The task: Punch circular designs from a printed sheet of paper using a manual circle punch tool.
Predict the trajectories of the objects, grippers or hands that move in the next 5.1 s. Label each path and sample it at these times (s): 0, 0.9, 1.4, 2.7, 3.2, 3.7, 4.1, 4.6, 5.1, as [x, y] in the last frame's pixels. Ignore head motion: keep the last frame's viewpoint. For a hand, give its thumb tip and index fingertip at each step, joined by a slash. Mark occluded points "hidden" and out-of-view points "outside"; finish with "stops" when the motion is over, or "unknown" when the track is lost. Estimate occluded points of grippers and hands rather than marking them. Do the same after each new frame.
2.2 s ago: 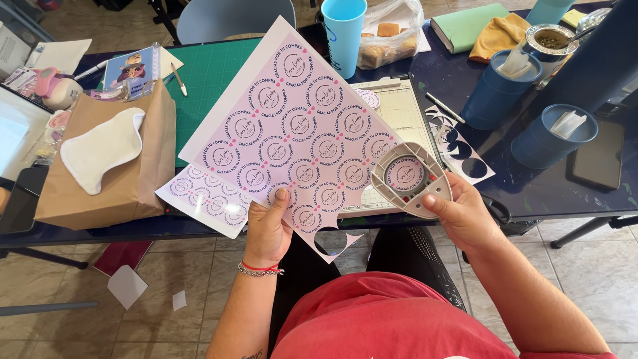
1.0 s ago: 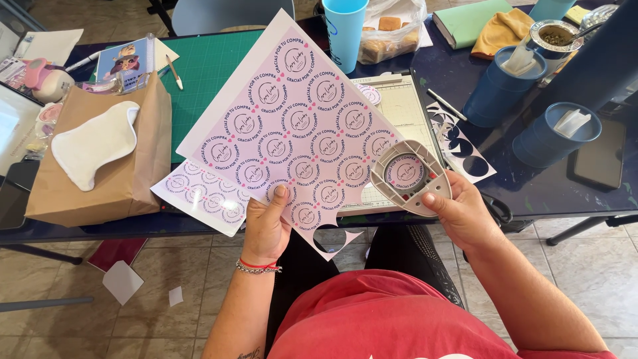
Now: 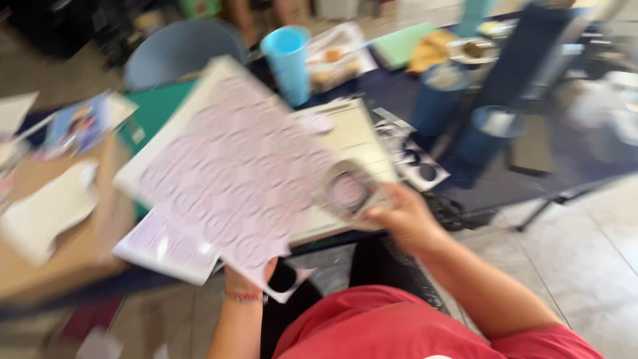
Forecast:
large lilac printed sticker sheet: [231, 175] [273, 156] [282, 125] [227, 135] [221, 151] [234, 162] [236, 174] [250, 179] [264, 186]
pink and white circle punch: [352, 193] [327, 182] [334, 149] [345, 133] [392, 124] [453, 167] stops
black-handled scissors: [444, 207] [444, 207] [444, 207] [444, 207] [444, 207] [444, 207] [444, 207] [444, 207] [427, 194]
left hand: [238, 233]/[244, 213] [345, 211]/[325, 193] [359, 180]/[342, 154] [219, 167]/[216, 162] [210, 192]/[206, 186] [223, 202]/[224, 187] [223, 217]/[228, 196] [232, 219]/[232, 199] [252, 233]/[233, 210]
right hand: [366, 213]/[369, 195] [350, 204]/[345, 185] [353, 172]/[349, 161] [348, 161]/[360, 108] [387, 148]/[413, 111] [458, 181]/[479, 150] [470, 185]/[460, 153] [351, 270]/[335, 232] [434, 212]/[429, 192]

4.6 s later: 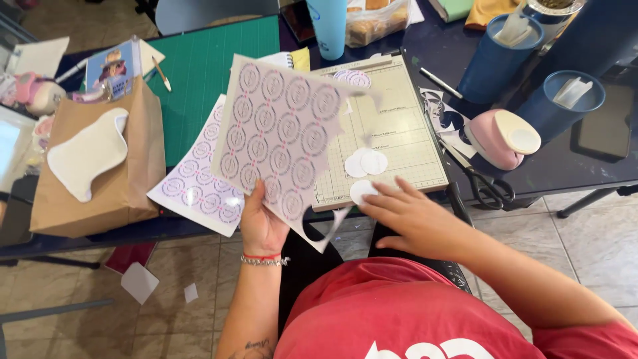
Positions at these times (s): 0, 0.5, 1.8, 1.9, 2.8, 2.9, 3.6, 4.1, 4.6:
large lilac printed sticker sheet: [280, 140] [295, 149] [340, 161] [357, 173] [388, 150] [391, 142] [370, 46] [383, 70] [378, 75]
black-handled scissors: [480, 181] [473, 172] [438, 200] [440, 191] [465, 154] [466, 153] [472, 192] [465, 183] [464, 182]
left hand: [260, 180]/[261, 158] [279, 196]/[262, 170] [321, 204]/[310, 180] [337, 215]/[327, 187] [381, 205]/[375, 175] [384, 195]/[378, 165] [390, 113]/[379, 88] [401, 138]/[393, 115] [400, 142]/[392, 120]
right hand: [378, 244]/[364, 203] [475, 193]/[474, 170] [435, 223]/[423, 205] [434, 210]/[427, 195] [447, 171]/[448, 156] [448, 161]/[449, 148] [480, 196]/[460, 176] [472, 192]/[456, 177] [467, 190]/[453, 180]

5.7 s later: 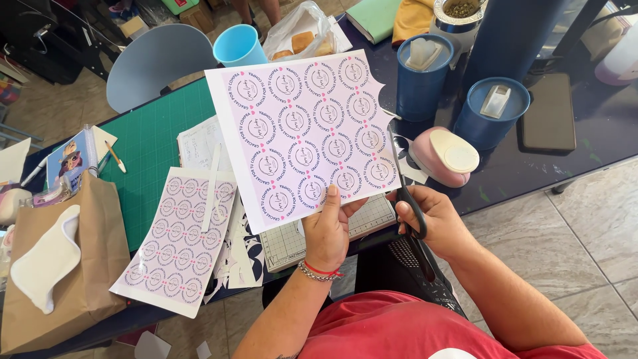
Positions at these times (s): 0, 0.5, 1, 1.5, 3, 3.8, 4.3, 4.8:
large lilac printed sticker sheet: [306, 137] [314, 138] [327, 149] [337, 151] [314, 160] [256, 201] [247, 196] [238, 192]
pink and white circle punch: [444, 157] [444, 157] [444, 157] [444, 157] [444, 157] [434, 147] [419, 245] [354, 311]
black-handled scissors: [406, 196] [408, 204] [414, 193] [417, 182] [405, 177] [420, 183] stops
left hand: [331, 186]/[325, 166] [332, 186]/[328, 167] [344, 197]/[340, 178] [345, 203]/[343, 185] [327, 209]/[325, 189] [277, 253]/[267, 235] unknown
right hand: [397, 201]/[392, 198] [390, 205]/[392, 198] [395, 197]/[396, 189] [392, 185]/[395, 177] [395, 186]/[410, 170] [436, 152]/[442, 130] [436, 207]/[431, 205] [377, 315]/[336, 293]

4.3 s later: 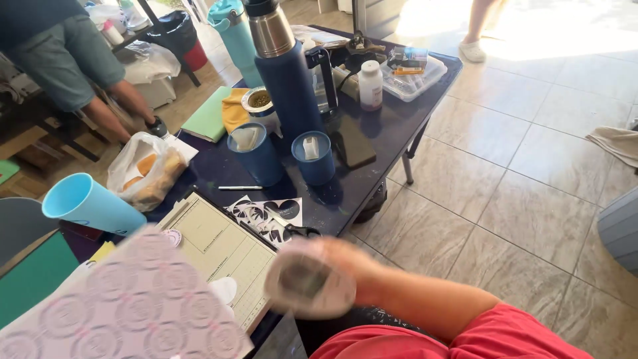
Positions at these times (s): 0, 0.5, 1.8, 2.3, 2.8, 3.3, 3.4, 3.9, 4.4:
large lilac printed sticker sheet: [132, 343] [117, 344] outside [180, 345] [203, 348] [215, 356] [217, 356] [217, 356] outside
pink and white circle punch: [309, 283] outside outside outside outside outside outside outside outside
right hand: [303, 245]/[298, 247] outside outside outside/[289, 355] outside outside stops

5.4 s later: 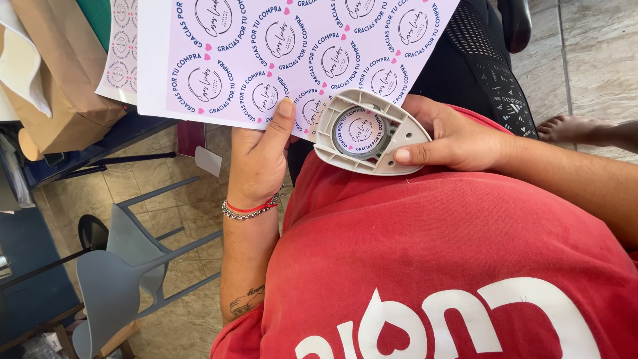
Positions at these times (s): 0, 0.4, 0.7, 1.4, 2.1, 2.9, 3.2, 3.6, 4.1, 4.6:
large lilac printed sticker sheet: [297, 40] [303, 38] [317, 23] [313, 29] [313, 30] outside outside hidden hidden outside
pink and white circle punch: [370, 133] [371, 134] [375, 135] [377, 131] [379, 132] [336, 52] outside outside outside outside
left hand: [285, 100]/[283, 63] [286, 102]/[284, 65] [284, 100]/[280, 61] [286, 100]/[280, 58] [289, 102]/[283, 61] [360, 114]/[308, 25] outside outside outside outside
right hand: [390, 159]/[366, 118] [391, 160]/[367, 119] [391, 161]/[369, 117] [391, 160]/[374, 112] [395, 158]/[380, 119] [355, 86]/[343, 24] outside outside outside outside

